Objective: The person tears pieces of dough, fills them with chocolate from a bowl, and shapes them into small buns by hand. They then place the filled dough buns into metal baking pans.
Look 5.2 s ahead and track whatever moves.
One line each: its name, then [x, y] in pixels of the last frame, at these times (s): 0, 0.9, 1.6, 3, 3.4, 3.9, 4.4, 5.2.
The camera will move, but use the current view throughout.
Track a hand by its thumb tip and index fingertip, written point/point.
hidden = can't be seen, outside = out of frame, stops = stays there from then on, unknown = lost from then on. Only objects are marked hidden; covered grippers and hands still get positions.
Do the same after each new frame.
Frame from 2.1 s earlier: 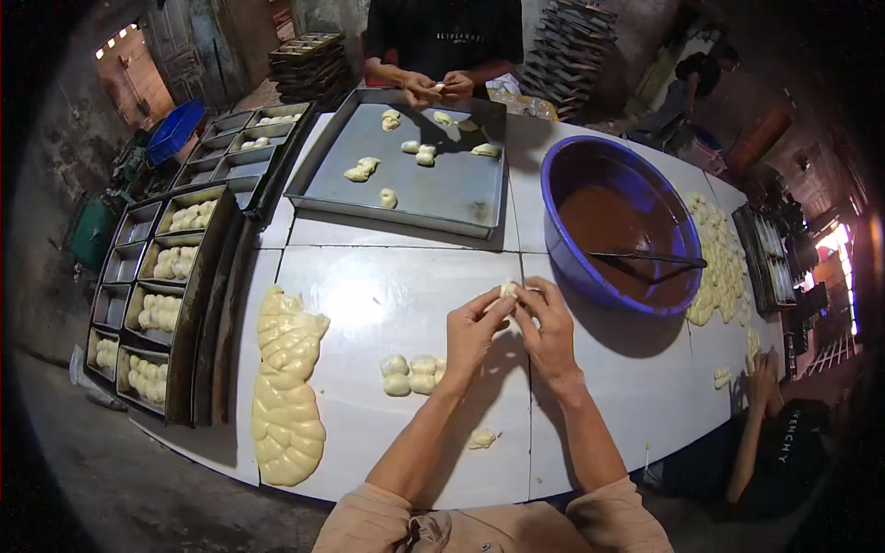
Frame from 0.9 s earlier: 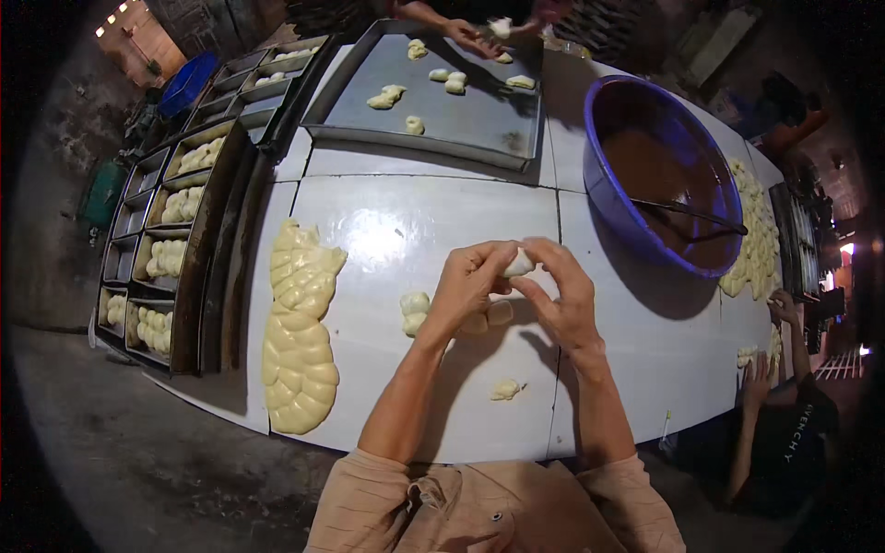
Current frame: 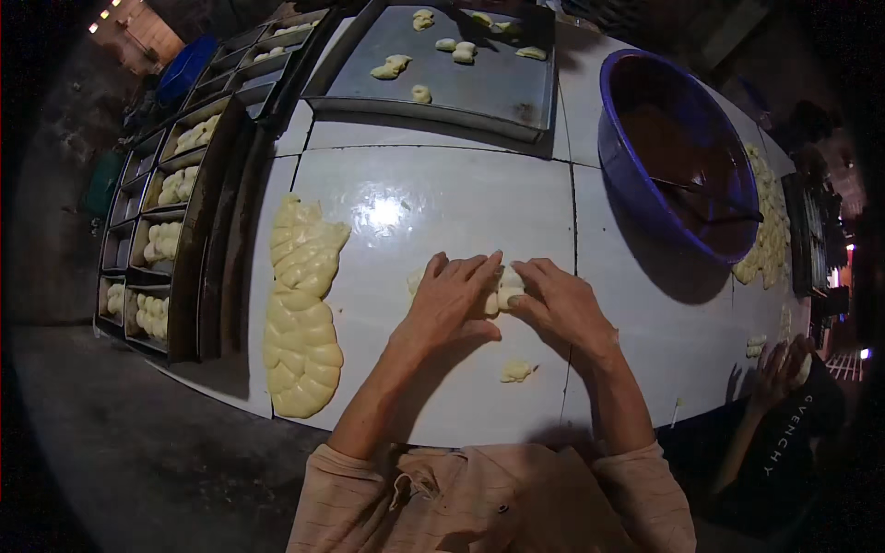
cluster of filled dough buns: [477, 293] [462, 305] [108, 267] [126, 247] stops
left hand: [497, 332]/[496, 256] [470, 307]/[462, 289] [127, 278]/[121, 239] [135, 237]/[133, 223] [127, 239]/[128, 226] [121, 238]/[123, 227] [219, 398]/[215, 374] [300, 225]/[282, 213]
right hand: [518, 300]/[523, 263] [485, 306]/[485, 282] [131, 273]/[139, 234] [150, 220]/[154, 217] [140, 209]/[138, 202] [257, 204]/[286, 191] [393, 335]/[404, 324] [318, 202]/[312, 180]

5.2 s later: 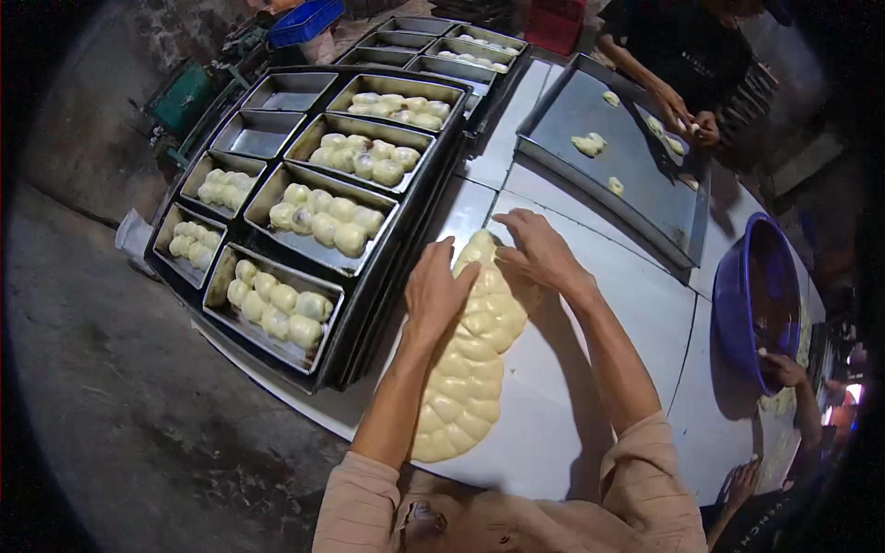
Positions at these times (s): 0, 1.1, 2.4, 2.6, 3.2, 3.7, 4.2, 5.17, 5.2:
left hand: [477, 263]/[452, 239] [484, 253]/[479, 246] [549, 295]/[522, 225] [590, 289]/[578, 262] [699, 398]/[692, 321] [680, 390]/[686, 345] [663, 369]/[661, 348] [638, 326]/[638, 324] [639, 328]/[639, 326]
right hand: [506, 249]/[501, 222] [541, 230]/[540, 221] [612, 244]/[583, 216] [599, 275]/[585, 260] [701, 367]/[700, 355] [762, 330]/[759, 323] [722, 338]/[717, 335] [678, 366]/[679, 347] [676, 367]/[678, 347]

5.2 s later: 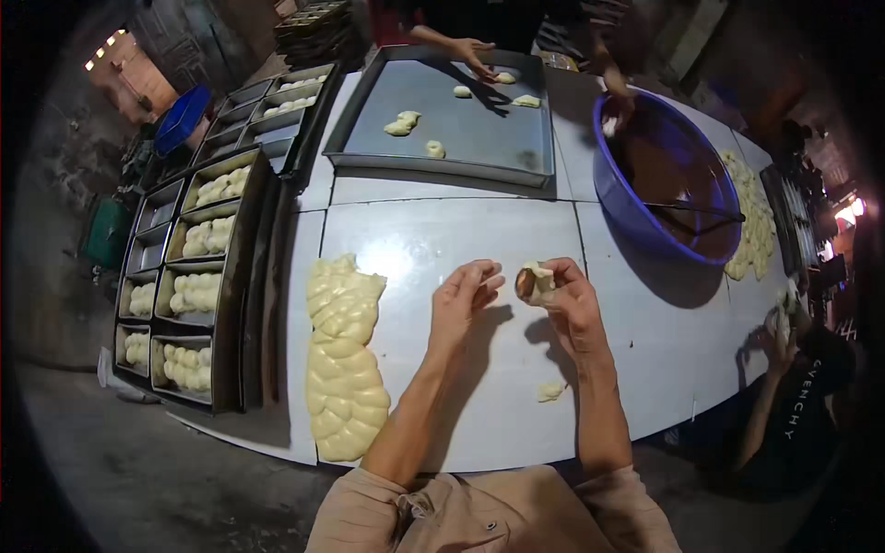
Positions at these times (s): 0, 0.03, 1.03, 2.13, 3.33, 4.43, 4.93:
small piece of pale dough: hidden hidden hidden hidden [329, 275] [383, 249] [368, 239]
left hand: [480, 268]/[494, 265] [481, 269]/[497, 266] [471, 277]/[476, 273] [420, 315]/[413, 299] [327, 279]/[315, 271] [302, 288]/[309, 278] [351, 272]/[332, 241]
right hand: [544, 288]/[539, 267] [541, 289]/[537, 268] [474, 305]/[472, 285] [494, 334]/[503, 320] [334, 278]/[331, 270] [382, 215]/[389, 219] [364, 239]/[367, 232]

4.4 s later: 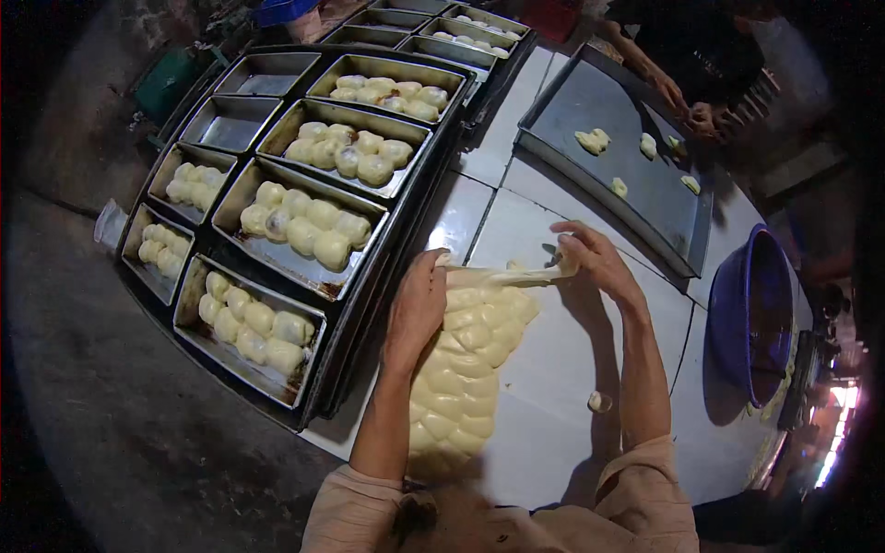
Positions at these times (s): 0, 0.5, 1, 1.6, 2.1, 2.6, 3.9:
small piece of pale dough: [550, 271] [543, 254] [545, 269] [588, 299] [653, 352] [751, 353] [702, 351]
left hand: [435, 265]/[439, 252] [511, 279]/[501, 233] [511, 270]/[507, 266] [578, 307]/[574, 297] [666, 344]/[654, 292] [686, 392]/[685, 340] [692, 339]/[691, 340]
right hand: [566, 236]/[559, 238] [544, 254]/[542, 243] [535, 278]/[536, 270] [591, 299]/[594, 272] [650, 354]/[656, 336] [763, 349]/[758, 345] [726, 336]/[720, 332]

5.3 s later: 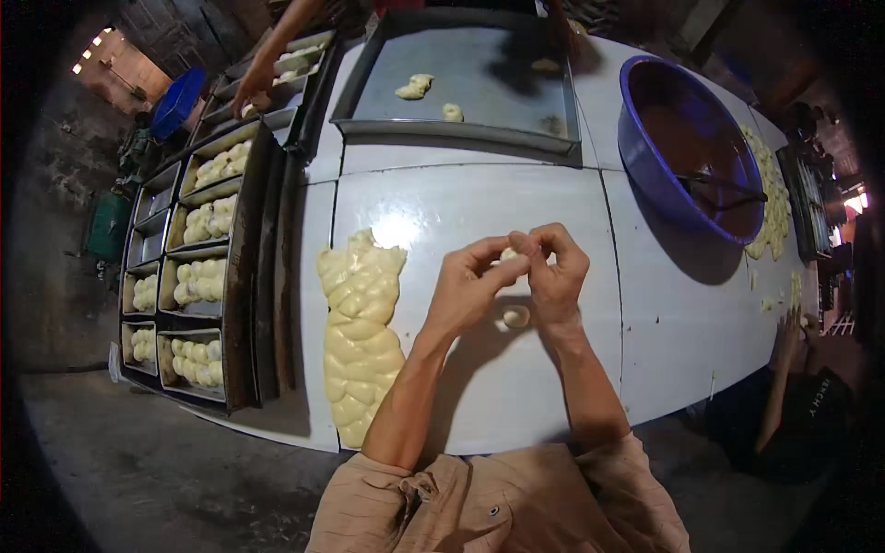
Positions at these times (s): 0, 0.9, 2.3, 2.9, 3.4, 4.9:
small piece of pale dough: [513, 257] hidden hidden hidden [525, 297] [525, 297]
small piece of pale dough: hidden hidden [401, 266] [433, 262] [633, 348] [574, 342]
left hand: [514, 249]/[523, 244] [325, 276]/[312, 264] unknown
right hand: [517, 237]/[522, 243] [403, 247]/[404, 236] [411, 277]/[409, 256] [425, 274]/[424, 266] [623, 347]/[625, 338] [587, 353]/[578, 324]

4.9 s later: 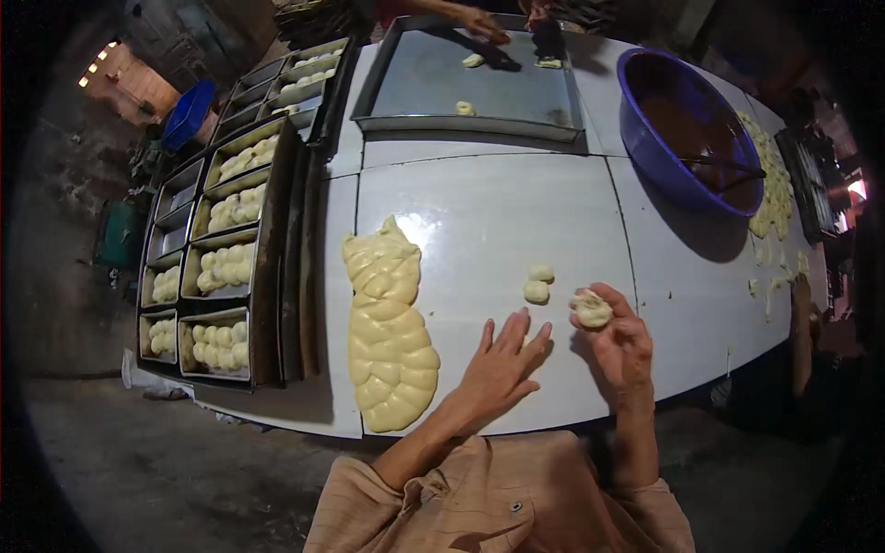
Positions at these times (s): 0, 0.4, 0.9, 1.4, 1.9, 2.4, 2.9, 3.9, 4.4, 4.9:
small piece of pale dough: [590, 308] [560, 320] [588, 297] [688, 160] [660, 171] [649, 195] [576, 230] [573, 266] [568, 289] [559, 290]
left hand: [541, 376]/[543, 328] [559, 337]/[549, 302] [603, 307]/[577, 244] [608, 276]/[598, 236] [584, 266]/[578, 254] [627, 197]/[634, 204] [569, 231]/[563, 223] [574, 262]/[578, 258] [545, 292]/[540, 235] [538, 307]/[540, 239]
right hand: [604, 317]/[594, 291] [565, 313]/[563, 302] [589, 305]/[591, 286] [691, 155]/[686, 150] [656, 174]/[653, 177] [661, 166]/[654, 165] [579, 244]/[579, 227] [580, 249]/[585, 250] [574, 294]/[572, 279] [570, 277]/[574, 259]

